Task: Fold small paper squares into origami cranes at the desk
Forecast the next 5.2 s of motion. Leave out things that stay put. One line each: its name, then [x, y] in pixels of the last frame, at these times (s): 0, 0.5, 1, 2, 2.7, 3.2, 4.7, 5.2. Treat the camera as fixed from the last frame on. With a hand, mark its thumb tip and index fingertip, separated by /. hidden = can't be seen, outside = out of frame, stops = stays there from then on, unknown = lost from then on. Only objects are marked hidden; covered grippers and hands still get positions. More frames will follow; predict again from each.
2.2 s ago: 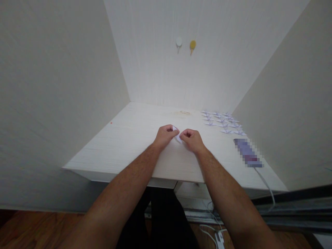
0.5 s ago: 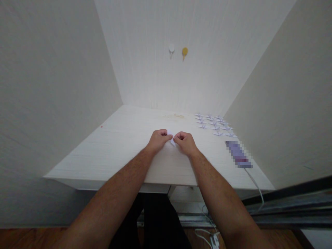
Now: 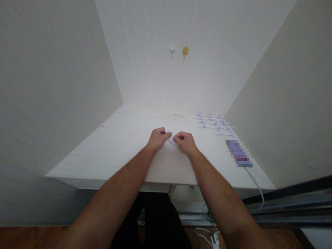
right hand: [173, 138]/[174, 140] [175, 137]/[176, 139] [175, 137]/[176, 138] [174, 138]/[174, 140] [175, 137]/[176, 139] [177, 135]/[178, 134] [177, 136]/[176, 135] [176, 136]/[175, 135]

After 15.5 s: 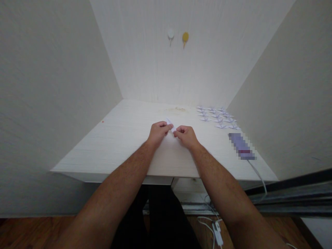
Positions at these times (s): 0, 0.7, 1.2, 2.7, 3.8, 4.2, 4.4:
right hand: [174, 132]/[175, 135] [173, 131]/[174, 133] [173, 131]/[175, 133] [174, 132]/[173, 134] [177, 128]/[179, 128] stops

